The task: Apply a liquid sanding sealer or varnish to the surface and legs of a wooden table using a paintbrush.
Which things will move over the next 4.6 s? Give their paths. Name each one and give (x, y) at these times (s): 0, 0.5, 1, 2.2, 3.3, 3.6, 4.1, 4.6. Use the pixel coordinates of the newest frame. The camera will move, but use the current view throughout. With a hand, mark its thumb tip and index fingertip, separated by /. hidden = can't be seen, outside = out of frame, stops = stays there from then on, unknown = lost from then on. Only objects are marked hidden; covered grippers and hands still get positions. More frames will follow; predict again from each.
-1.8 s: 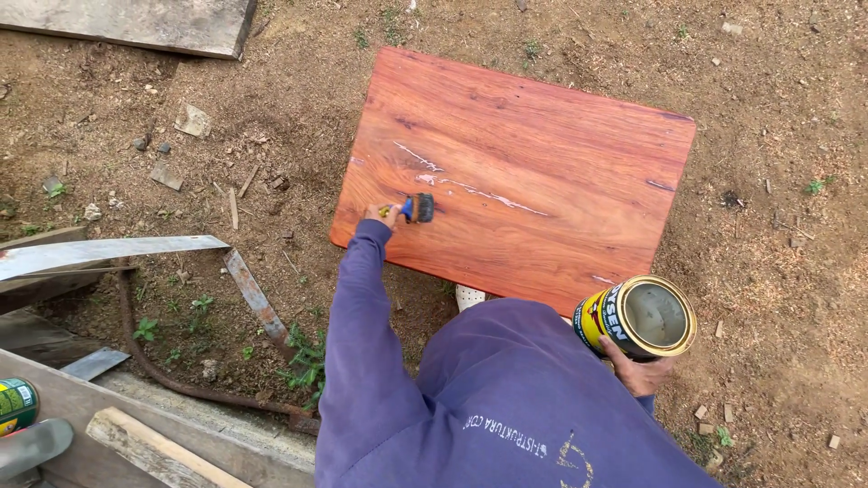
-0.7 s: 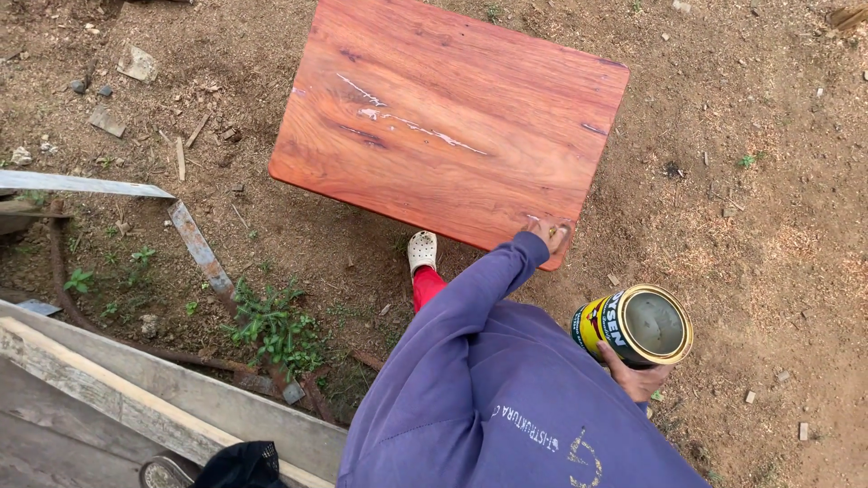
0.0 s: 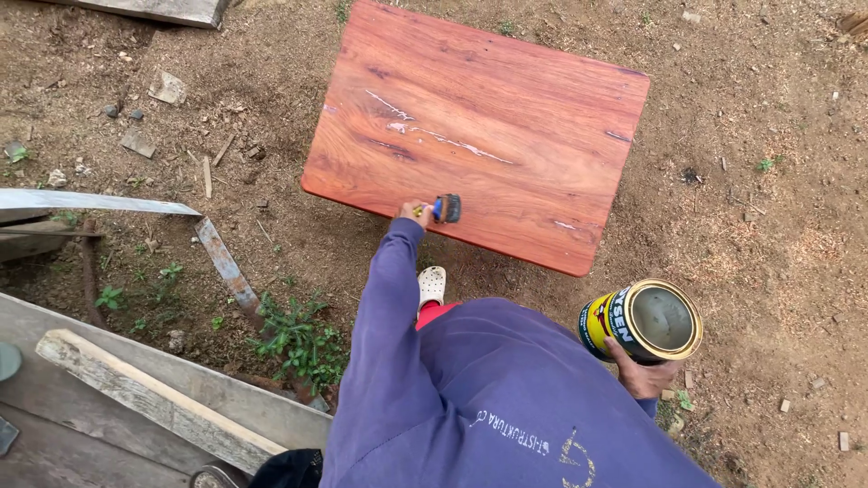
blue and yellow handled paintbrush: (438, 209) (331, 164) (473, 210) (392, 199) (598, 282) (566, 259) (401, 200) (369, 183)
open yellow and green Boysen can: (643, 323) (570, 313) (603, 339) (584, 300) (684, 349) (667, 345) (594, 301) (607, 309)
left hand: (431, 205)/(427, 204) (341, 154)/(333, 155) (495, 226)/(495, 209) (386, 199)/(388, 200) (610, 288)/(605, 291) (577, 260)/(574, 256) (398, 194)/(398, 194) (394, 188)/(386, 189)
right hand: (611, 340)/(667, 324) (537, 329)/(595, 322) (566, 348)/(630, 347) (553, 316)/(610, 302) (651, 358)/(724, 351) (634, 353)/(706, 345) (563, 314)/(617, 297) (577, 323)/(640, 309)

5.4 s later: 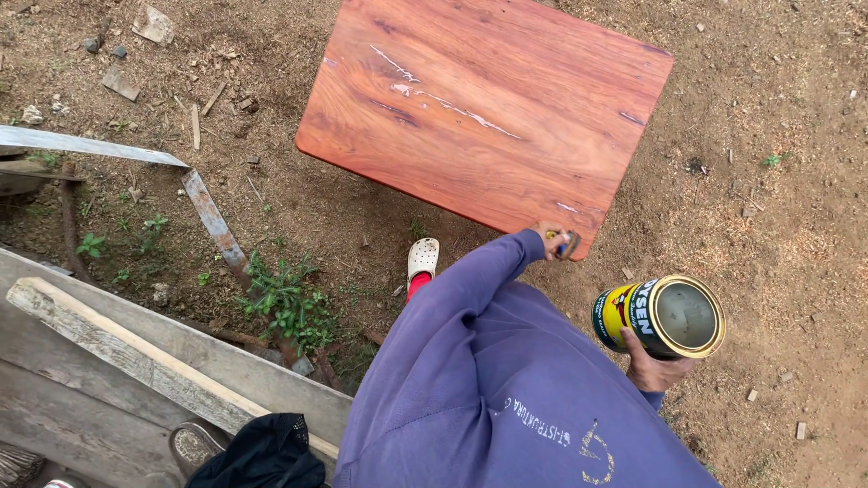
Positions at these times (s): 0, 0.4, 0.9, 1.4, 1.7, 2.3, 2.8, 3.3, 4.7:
blue and yellow handled paintbrush: (562, 245) (394, 173) (407, 144) (499, 187) (358, 109) (466, 165) (395, 158) (339, 147) (406, 159)
open yellow and green Boysen can: (662, 319) (614, 295) (569, 302) (563, 323) (560, 307) (555, 307) (549, 298) (549, 299) (594, 320)
left hand: (572, 236)/(573, 238) (389, 170)/(391, 170) (429, 155)/(427, 151) (508, 181)/(512, 180) (352, 100)/(351, 99) (483, 183)/(479, 183) (392, 152)/(397, 150) (355, 159)/(353, 158) (423, 171)/(423, 164)
right hand: (627, 329)/(683, 316) (581, 307)/(645, 296) (534, 312)/(596, 308) (528, 327)/(591, 332) (525, 315)/(574, 311) (520, 315)/(583, 315) (515, 308)/(574, 302) (515, 309)/(566, 301) (559, 330)/(623, 335)

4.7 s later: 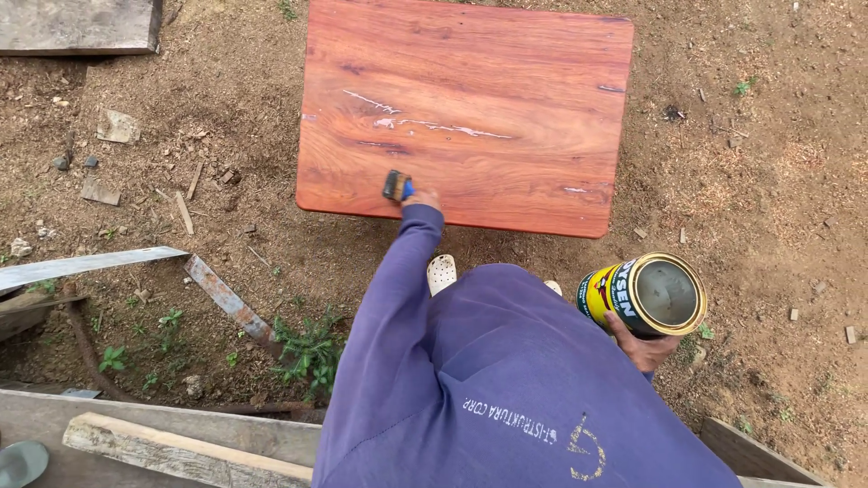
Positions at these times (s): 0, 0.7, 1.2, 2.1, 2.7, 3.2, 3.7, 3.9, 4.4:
blue and yellow handled paintbrush: (406, 190) (594, 239) (423, 208) (527, 224) (566, 216) (515, 223) (464, 200) (563, 205) (532, 199)
open yellow and green Boysen can: (646, 296) (742, 287) (746, 275) (768, 317) (767, 304) (760, 303) (746, 290) (739, 288) (728, 293)
left hand: (425, 197)/(423, 190) (599, 231)/(599, 234) (436, 213)/(431, 212) (522, 223)/(523, 222) (577, 232)/(570, 231) (505, 225)/(505, 222) (474, 203)/(474, 204) (573, 215)/(571, 216) (524, 191)/(523, 189)
right hand: (615, 315)/(679, 302) (709, 307)/(760, 284) (717, 303)/(775, 268) (732, 337)/(784, 313) (726, 327)/(787, 300) (720, 327)/(780, 299) (711, 325)/(794, 275) (697, 321)/(788, 273) (687, 321)/(775, 285)

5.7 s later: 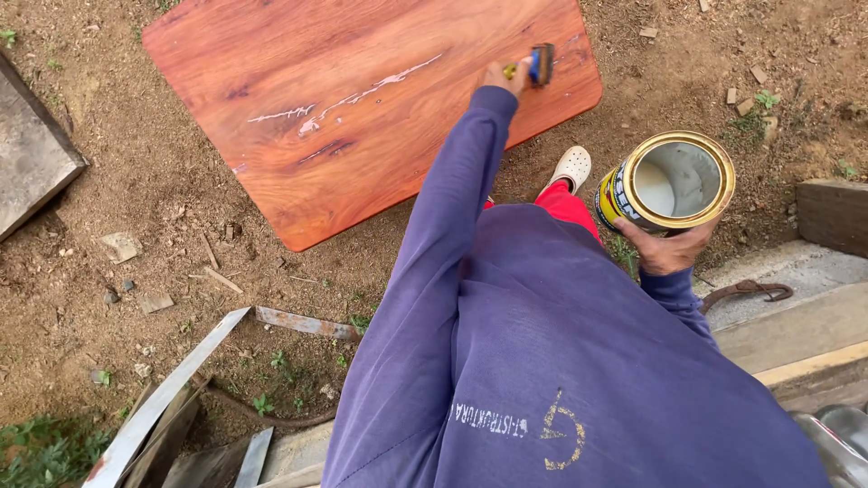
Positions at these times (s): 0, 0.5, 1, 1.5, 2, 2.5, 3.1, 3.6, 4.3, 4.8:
blue and yellow handled paintbrush: (532, 66) (267, 162) (440, 83) (381, 129) (275, 163) (519, 40) (361, 156) (537, 88) (350, 162) (358, 104)
open yellow and green Boysen can: (669, 184) (647, 132) (661, 131) (669, 146) (723, 98) (784, 59) (822, 12) (828, 24) (741, 67) (678, 111)
left hand: (528, 57)/(515, 76) (256, 161)/(251, 173) (460, 89)/(448, 101) (364, 132)/(364, 143) (278, 164)/(275, 185) (510, 41)/(506, 58) (361, 156)/(354, 177) (574, 95)/(567, 99) (334, 161)/(338, 178) (384, 92)/(384, 106)
right hand: (617, 220)/(702, 182) (603, 180)/(678, 129) (613, 182)/(696, 140) (622, 186)/(700, 147) (673, 142)/(767, 104) (730, 112)/(813, 63) (771, 76)/(849, 8) (775, 79)/outside (688, 113)/(782, 54) (631, 150)/(718, 105)

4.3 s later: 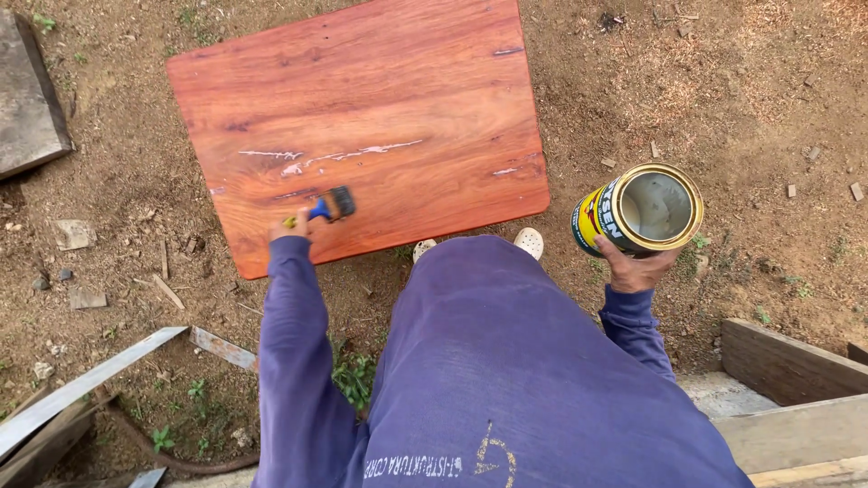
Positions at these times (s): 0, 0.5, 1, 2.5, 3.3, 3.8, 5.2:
blue and yellow handled paintbrush: (321, 209) (341, 163) (450, 164) (246, 230) (430, 233) (211, 277) (364, 318)
open yellow and green Boysen can: (640, 211) (591, 234) (600, 270) (541, 257) (546, 299) (533, 289) (491, 306)
left hand: (306, 205)/(307, 220) (366, 158)/(364, 169) (442, 158)/(438, 167) (245, 228)/(240, 240) (425, 237)/(423, 240) (216, 278)/(215, 285) (325, 334)/(329, 330)
right hand: (599, 237)/(670, 210) (552, 256)/(622, 237) (558, 289)/(623, 269) (508, 291)/(568, 252) (515, 330)/(574, 298) (505, 321)/(560, 285) (464, 340)/(522, 293)

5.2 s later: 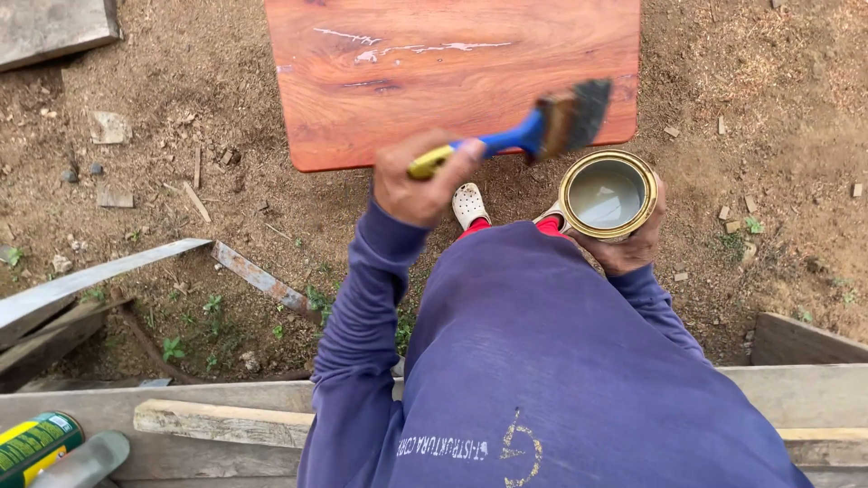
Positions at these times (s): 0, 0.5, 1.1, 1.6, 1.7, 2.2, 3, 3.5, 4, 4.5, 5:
blue and yellow handled paintbrush: (522, 136) (598, 213) (597, 208) (599, 208) (599, 210) (604, 227) (601, 229) (600, 228) (589, 180) (607, 142) (673, 125)
open yellow and green Boysen can: (608, 197) (608, 208) (594, 215) (591, 214) (590, 215) (586, 212) (585, 213) (578, 214) (576, 178) (602, 139) (652, 127)
left hand: (476, 147)/(470, 153) (599, 225)/(563, 224) (602, 228)/(571, 224) (600, 227)/(568, 224) (600, 231)/(566, 228) (600, 242)/(565, 237) (600, 244)/(564, 242) (603, 249)/(569, 244) (592, 195)/(566, 195) (610, 151)/(563, 161) (682, 132)/(636, 139)
right hand: (564, 236)/(652, 179) (566, 239)/(655, 188) (560, 248)/(645, 193) (562, 246)/(645, 192) (562, 245)/(644, 193) (560, 244)/(638, 189) (558, 246)/(638, 191) (561, 239)/(627, 187) (557, 207)/(619, 146) (566, 172)/(625, 110) (611, 174)/(679, 98)

